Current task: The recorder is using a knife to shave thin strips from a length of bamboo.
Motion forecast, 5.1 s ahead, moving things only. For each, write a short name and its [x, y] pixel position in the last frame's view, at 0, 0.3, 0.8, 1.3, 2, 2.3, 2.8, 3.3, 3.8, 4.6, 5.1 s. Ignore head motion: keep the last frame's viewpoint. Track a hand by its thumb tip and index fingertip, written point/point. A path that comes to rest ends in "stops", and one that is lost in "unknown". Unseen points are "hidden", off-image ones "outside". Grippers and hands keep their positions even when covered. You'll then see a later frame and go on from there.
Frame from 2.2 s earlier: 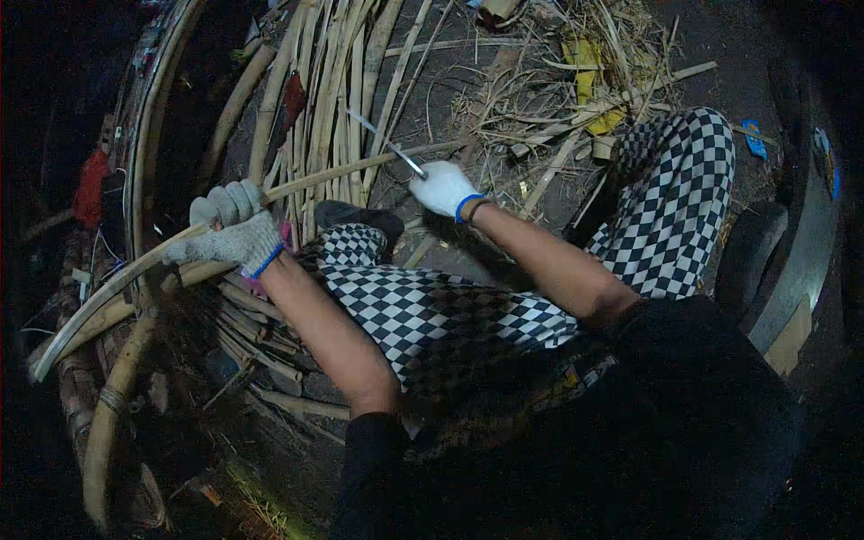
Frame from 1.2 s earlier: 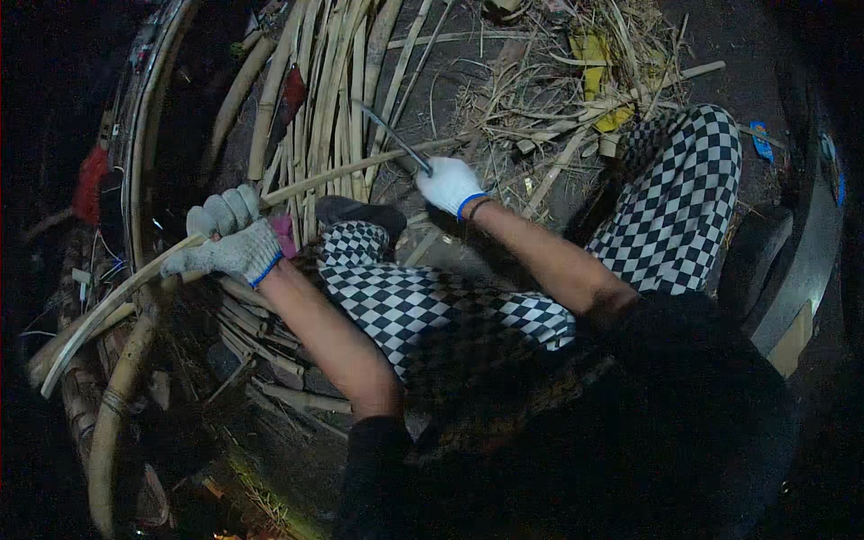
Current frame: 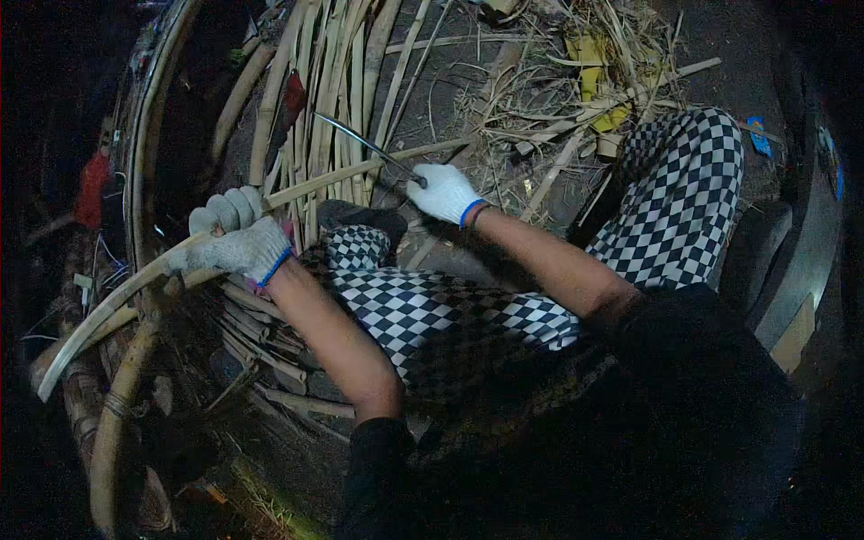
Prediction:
steel knife with dark handle: [377, 150] [438, 146] [465, 154] [473, 151] [439, 160] [407, 148] [402, 149] [364, 161] [369, 165] [469, 156] [476, 155]
left hand: [165, 268]/[218, 237] [159, 263]/[215, 234] [162, 268]/[217, 235] [164, 267]/[218, 236] [171, 267]/[226, 239] [175, 294]/[227, 251] [172, 291]/[223, 256] [174, 277]/[228, 238] [173, 279]/[224, 236] [167, 272]/[222, 231] [165, 277]/[219, 234]
right hand: [422, 181]/[431, 184] [441, 176]/[451, 179] [459, 183]/[475, 186] [465, 187]/[477, 189] [452, 187]/[464, 191] [440, 189]/[446, 184] [432, 182]/[440, 186] [412, 191]/[419, 189] [419, 191]/[426, 190] [461, 181]/[472, 185] [476, 181]/[489, 186]

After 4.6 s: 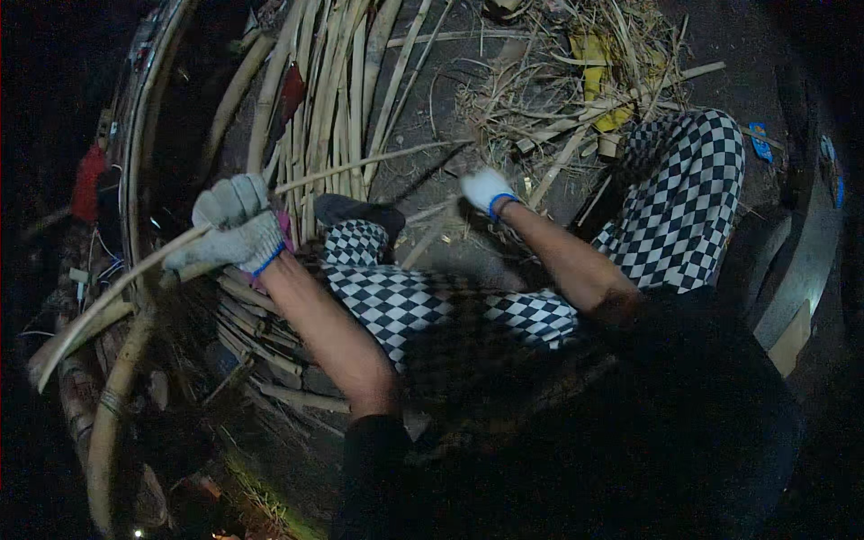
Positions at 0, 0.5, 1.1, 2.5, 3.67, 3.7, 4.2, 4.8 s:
steel knife with dark handle: [470, 155] [477, 154] [411, 143] [471, 156] [417, 146] [408, 144] [425, 145] [429, 142]
left hand: [166, 269]/[222, 228] [164, 274]/[218, 231] [164, 274]/[219, 228] [172, 267]/[220, 233] [167, 232]/[218, 223] [167, 233]/[218, 223] [165, 239]/[219, 217] [172, 245]/[227, 231]
right hand: [461, 179]/[471, 183] [476, 179]/[488, 185] [429, 174]/[440, 180] [461, 182]/[470, 192] [443, 177]/[452, 177] [436, 180]/[446, 179] [445, 179]/[455, 183] [450, 183]/[461, 186]

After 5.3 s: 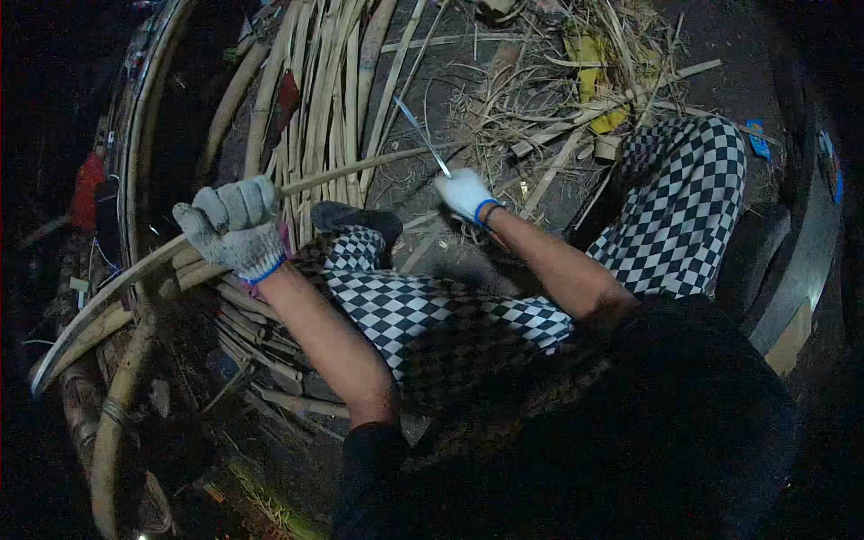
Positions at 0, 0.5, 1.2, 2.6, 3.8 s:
long flat bamboo strip: [283, 190] [285, 183] [274, 196] [227, 194] [238, 201]
steel knife with dark handle: [427, 142] [428, 133] [434, 141] [408, 164] [389, 141]
left hand: [176, 215]/[220, 233] [173, 206]/[217, 229] [174, 213]/[214, 236] [196, 215]/[248, 180] [182, 223]/[236, 210]
right hand: [443, 184]/[452, 193] [441, 175]/[448, 184] [453, 177]/[456, 183] [437, 208]/[445, 209] [405, 180]/[410, 179]

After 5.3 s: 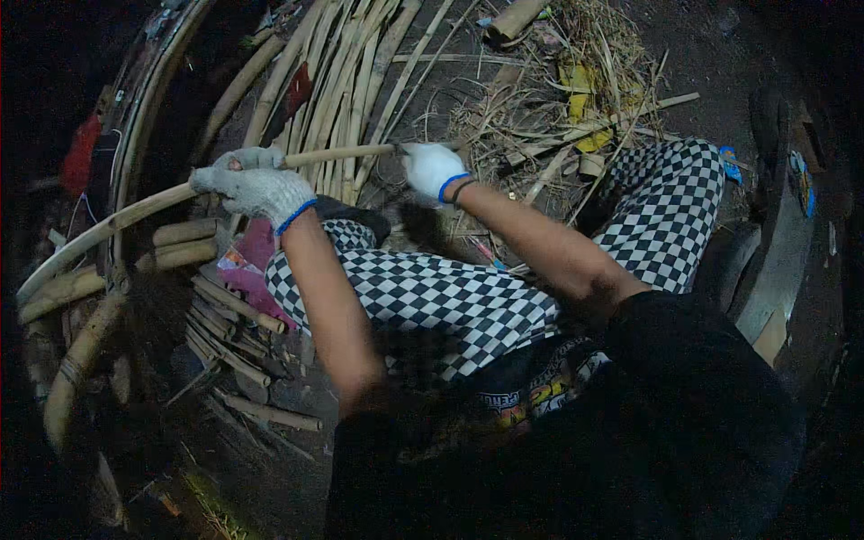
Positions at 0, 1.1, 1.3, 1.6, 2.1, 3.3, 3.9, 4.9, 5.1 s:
steel knife with dark handle: [401, 147] [458, 165] [461, 166] [416, 158] [389, 155] [401, 148] [390, 159] [418, 150] [347, 153]
left hand: [189, 180]/[239, 174] [179, 182]/[222, 175] [180, 184]/[219, 179] [179, 185]/[221, 183] [178, 181]/[221, 179] stops
right hand: [408, 162]/[414, 162] [458, 191]/[480, 186] [457, 186]/[479, 192] [437, 186]/[453, 184] [424, 192]/[441, 190] [408, 184]/[427, 191] [393, 185]/[416, 191] [420, 180]/[435, 198] [388, 191]/[408, 198]

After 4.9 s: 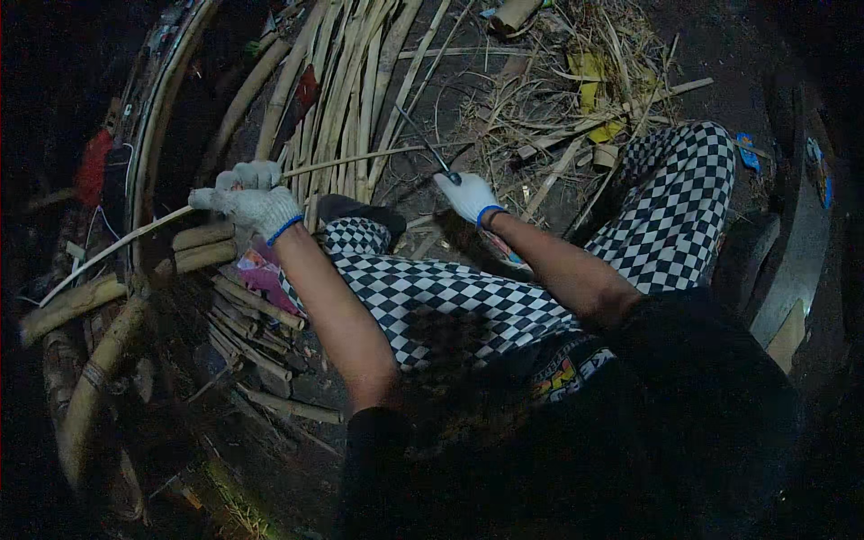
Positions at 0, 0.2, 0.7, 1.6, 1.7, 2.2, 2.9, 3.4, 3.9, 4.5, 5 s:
long flat bamboo strip: [270, 178] [277, 174] [280, 168] [279, 176] [279, 175] [281, 171] [294, 167] [292, 169] [290, 171] stops
steel knife with dark handle: [428, 147] [357, 155] [415, 154] [470, 159] [457, 154] [481, 159] [427, 160] [437, 152] [448, 157] [446, 159] [470, 167]
right hand: [432, 177]/[447, 194] [400, 191]/[420, 195] [420, 178]/[437, 190] [462, 178]/[479, 193] [457, 178]/[473, 192] [473, 184]/[490, 199] [427, 183]/[441, 196] [439, 191]/[448, 194] [453, 195]/[461, 197] [453, 196]/[462, 197] [474, 204]/[488, 206]

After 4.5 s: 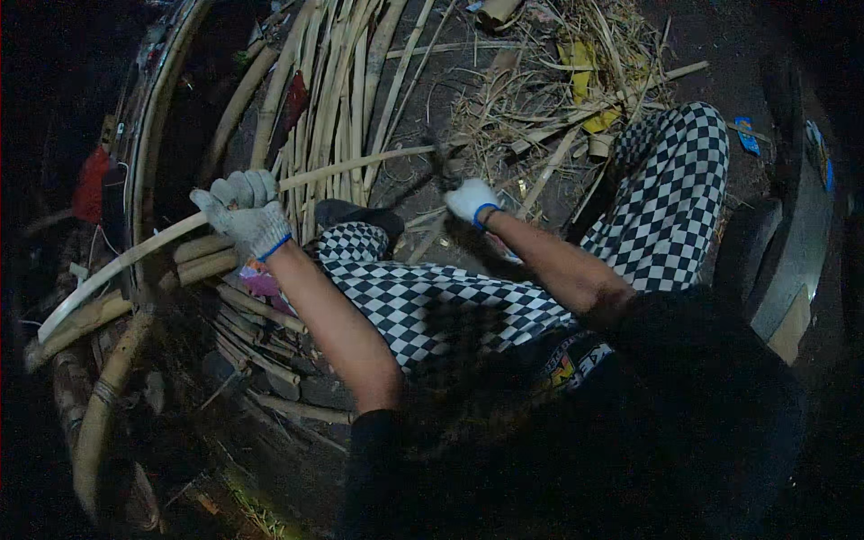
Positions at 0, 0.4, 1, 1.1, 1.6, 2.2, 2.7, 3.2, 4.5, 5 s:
steel knife with dark handle: [439, 159] [464, 165] [464, 166] [439, 163] [471, 160] [450, 165] [477, 163] [440, 154] [446, 154] [438, 151]
left hand: [191, 195]/[232, 212] [188, 195]/[228, 212] [190, 199]/[229, 214] [191, 199]/[231, 213] [191, 207]/[228, 213] [191, 207]/[226, 217] [189, 212]/[227, 220] [216, 175]/[255, 187] [213, 189]/[247, 192] [209, 192]/[245, 192]
right hand: [447, 197]/[457, 196] [471, 202]/[485, 204] [460, 201]/[472, 205] [449, 199]/[459, 202] [463, 204]/[474, 208] [454, 202]/[463, 208] [475, 205]/[483, 216] [458, 183]/[471, 187] [450, 174]/[457, 180] [452, 171]/[462, 172]

